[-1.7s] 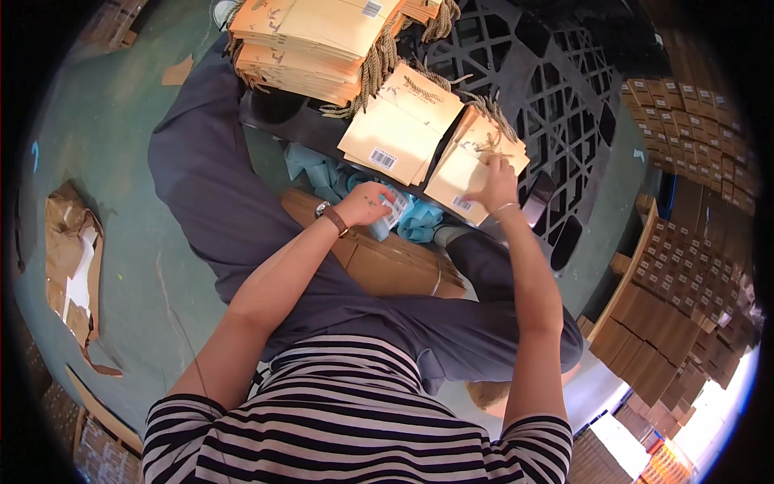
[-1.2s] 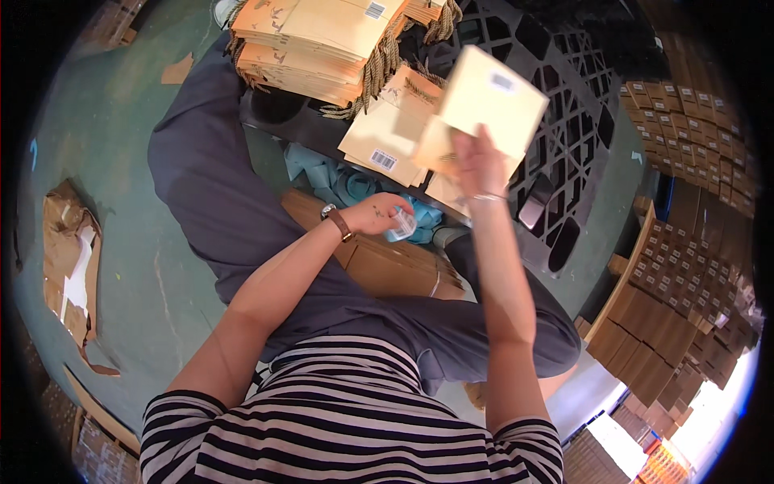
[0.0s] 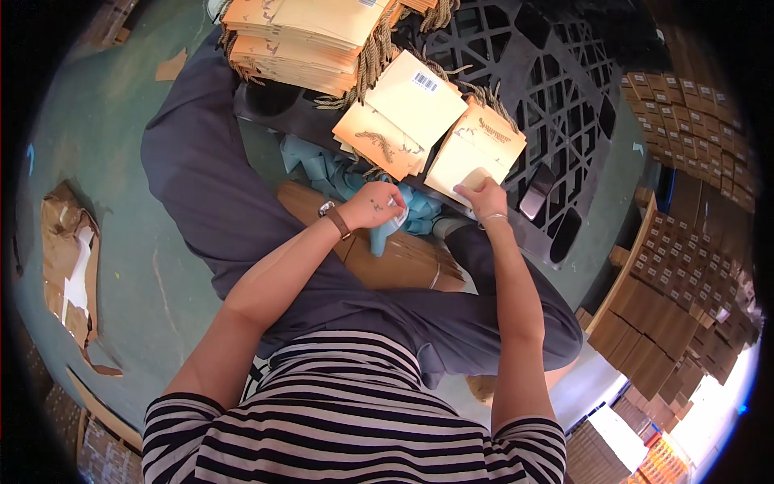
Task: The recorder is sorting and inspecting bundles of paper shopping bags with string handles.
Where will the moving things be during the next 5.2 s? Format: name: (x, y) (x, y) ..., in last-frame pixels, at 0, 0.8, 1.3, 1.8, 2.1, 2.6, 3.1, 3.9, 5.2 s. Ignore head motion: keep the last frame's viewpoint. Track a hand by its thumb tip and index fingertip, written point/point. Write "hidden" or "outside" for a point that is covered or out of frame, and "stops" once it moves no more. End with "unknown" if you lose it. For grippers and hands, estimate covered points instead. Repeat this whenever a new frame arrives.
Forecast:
yellow paper bag: (475, 154) (516, 136) (407, 108) (409, 103) (409, 103) (409, 103) (409, 103) (409, 103) hidden
yellow paper bag: hidden (483, 146) (483, 146) (483, 146) (483, 146) (483, 146) (483, 146) (533, 137) (407, 98)
blue strip of barcode stickers: (386, 226) (389, 200) (381, 198) (385, 190) (410, 199) (413, 207) (405, 209) (415, 221) (402, 209)
white barcode sticker: (464, 190) (508, 115) (416, 65) (419, 61) (419, 61) (419, 61) (419, 61) (419, 61) hidden
white barcode sticker: hidden hidden hidden (389, 181) (416, 191) (424, 193) (466, 185) (526, 131) (430, 60)
white barcode sticker: hidden hidden hidden hidden hidden hidden hidden (422, 217) (477, 183)
left hand: (398, 211)/(395, 207) (390, 196)/(390, 184) (385, 189)/(382, 182) (387, 180)/(387, 172) (412, 194)/(413, 194) (417, 198)/(401, 207) (406, 201)/(405, 198) (413, 218)/(419, 216) (407, 202)/(402, 204)
right hand: (462, 195)/(473, 195) (539, 154)/(538, 146) (433, 125)/(443, 126) (420, 137)/(433, 137) (425, 200)/(427, 196) (432, 206)/(432, 200) (465, 186)/(471, 191) (547, 143)/(538, 138) (463, 187)/(483, 188)

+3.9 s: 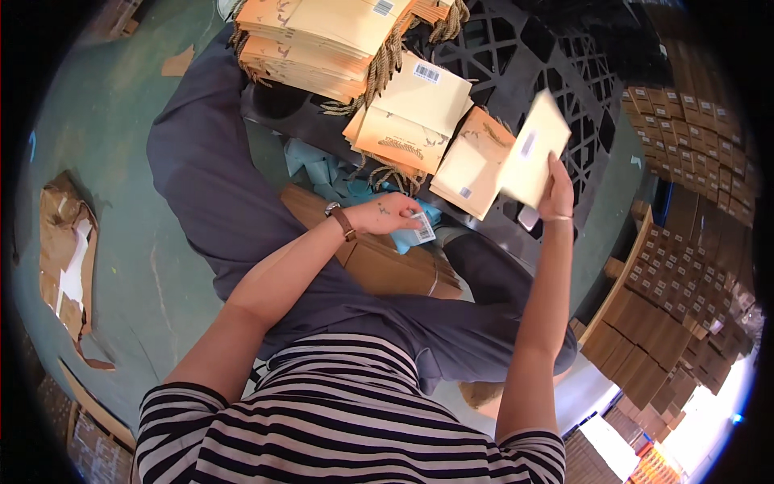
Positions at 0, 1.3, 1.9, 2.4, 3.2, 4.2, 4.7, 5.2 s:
stack of yellow paper bags with rope handles: (409, 120) (409, 120) (409, 120) (409, 120) (409, 120) (409, 120) (409, 120) (426, 106)
yellow paper bag: (535, 151) (413, 108) (413, 108) (413, 108) hidden hidden hidden hidden
yellow paper bag: (472, 163) (472, 163) (492, 164) (483, 110) (418, 105) (418, 105) hidden hidden
yellow paper bag: hidden hidden hidden (470, 191) (470, 191) (528, 150) (426, 101) (424, 101)
blue strip of barcode stickers: (416, 230) (404, 218) (411, 211) (414, 219) (407, 237) (393, 230) (392, 216) (392, 216)
white barcode sticker: (527, 144) (436, 71) (436, 71) (436, 71) hidden hidden hidden hidden
white barcode sticker: (423, 226) (477, 193) (484, 197) (484, 70) (439, 65) (439, 65) hidden hidden
white barcode sticker: hidden hidden hidden (420, 215) (487, 202) (514, 137) (446, 63) (440, 62)
left hand: (414, 227)/(419, 225) (408, 210)/(404, 212) (407, 211)/(414, 205) (412, 216)/(415, 212) (422, 204)/(405, 229) (396, 226)/(399, 223) (348, 164)/(333, 171) (384, 101)/(376, 111)
right hand: (547, 156)/(539, 151) (463, 197)/(482, 199) (491, 178)/(501, 154) (498, 121)/(490, 117) (492, 202)/(494, 204) (550, 153)/(550, 164) (493, 116)/(489, 112) (444, 112)/(445, 124)

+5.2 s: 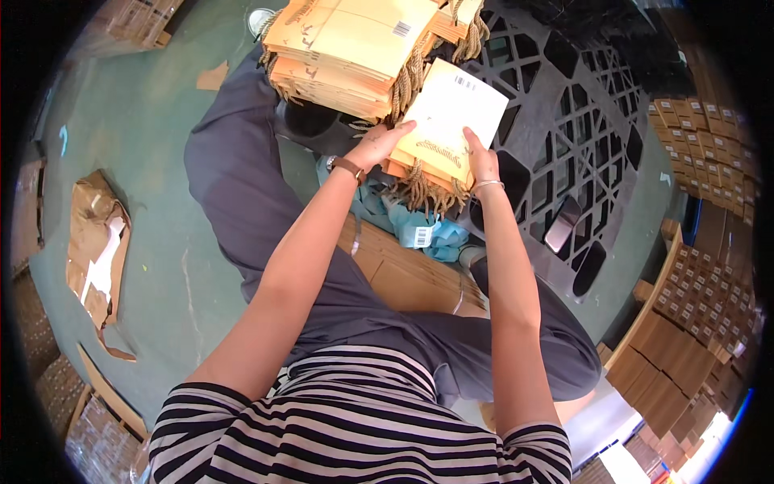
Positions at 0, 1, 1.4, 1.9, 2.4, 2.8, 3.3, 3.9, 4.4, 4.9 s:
stack of yellow paper bags with rope handles: (445, 128) (458, 175) (463, 186) (475, 188) (473, 188) (384, 230) (361, 196) (422, 212) (488, 218) (447, 176)
left hand: (410, 122)/(404, 131) (406, 165)/(399, 131) (409, 142)/(432, 130) (420, 153)/(435, 137) (436, 160)/(430, 126) (339, 232)/(340, 203) (309, 224)/(311, 200) (361, 217)/(354, 171) (439, 215)/(450, 158) (416, 183)/(428, 140)
right hand: (470, 132)/(472, 144) (481, 203)/(501, 167) (499, 235)/(521, 184) (481, 233)/(529, 190) (494, 209)/(511, 180) (447, 180)/(433, 181) (421, 112)/(422, 117) (546, 220)/(532, 140) (520, 237)/(533, 171) (468, 196)/(482, 158)

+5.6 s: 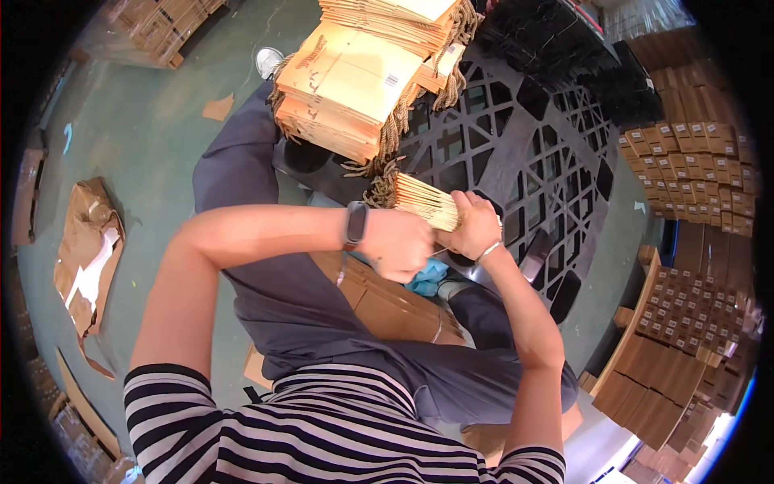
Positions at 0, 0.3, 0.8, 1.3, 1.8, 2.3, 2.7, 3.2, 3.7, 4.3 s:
stack of yellow paper bags with rope handles: (426, 203) (423, 206) (435, 212) (450, 212) (442, 209) (430, 204) stops
thin rubber band: (440, 248) (409, 222) hidden hidden hidden hidden hidden hidden hidden hidden
left hand: (413, 267)/(409, 257) (380, 203)/(382, 186) (402, 222)/(408, 186) (408, 217)/(412, 183) (401, 221)/(410, 187) (389, 218)/(395, 189) (378, 213)/(384, 189) (387, 215)/(395, 190) (376, 208)/(379, 184) (382, 209)/(386, 184)
right hand: (442, 230)/(453, 203) (441, 230)/(453, 201) (465, 238)/(476, 205) (511, 288)/(522, 268) (490, 232)/(483, 227) (470, 236)/(470, 232) (464, 235)/(476, 209) (477, 237)/(480, 225) (479, 224)/(481, 217) (487, 217)/(485, 208)

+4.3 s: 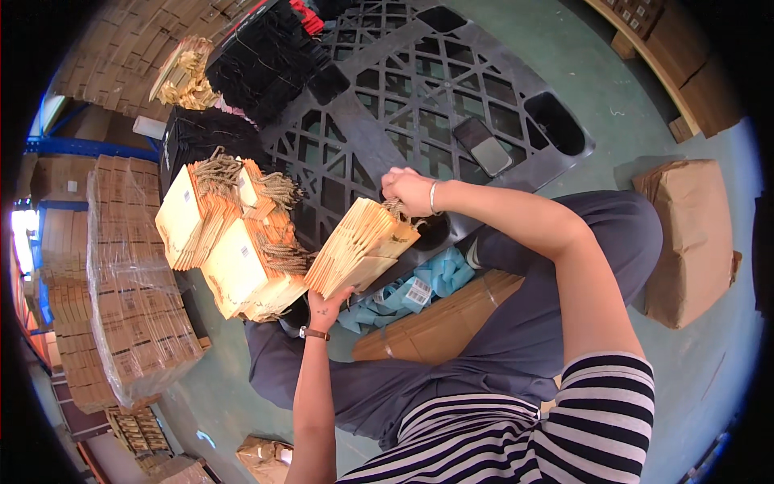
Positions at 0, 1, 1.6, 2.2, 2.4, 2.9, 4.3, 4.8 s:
stack of yellow paper bags with rope handles: (360, 248) (347, 260) (358, 249) (368, 250) (367, 247) (365, 263) (360, 254) (364, 254)
left hand: (351, 291)/(335, 276) (352, 290)/(332, 268) (344, 280)/(319, 261) (352, 273)/(336, 263) (348, 270)/(336, 263) (345, 277)/(344, 278) (349, 283)/(336, 280) (353, 278)/(344, 275)
right hand: (400, 198)/(391, 197) (354, 252)/(316, 209) (392, 243)/(370, 216) (396, 244)/(374, 218) (394, 242)/(373, 215) (390, 255)/(366, 234) (391, 246)/(368, 223) (392, 246)/(369, 222)

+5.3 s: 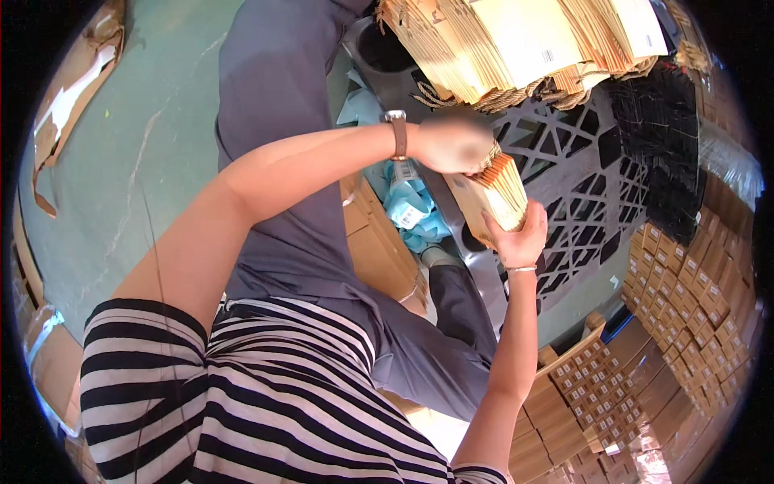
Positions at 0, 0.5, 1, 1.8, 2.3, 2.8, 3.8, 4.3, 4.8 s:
stack of yellow paper bags with rope handles: (491, 194) (485, 189) (480, 198) (480, 200) (478, 200) (480, 201) (488, 225) (482, 226) (478, 227)
left hand: (477, 169)/(472, 164) (429, 96)/(431, 86) (473, 147)/(473, 152) (467, 164)/(463, 169) (462, 155)/(464, 153) (461, 159)/(463, 157) (481, 188)/(483, 187) (482, 185)/(479, 179) (473, 191)/(464, 199)

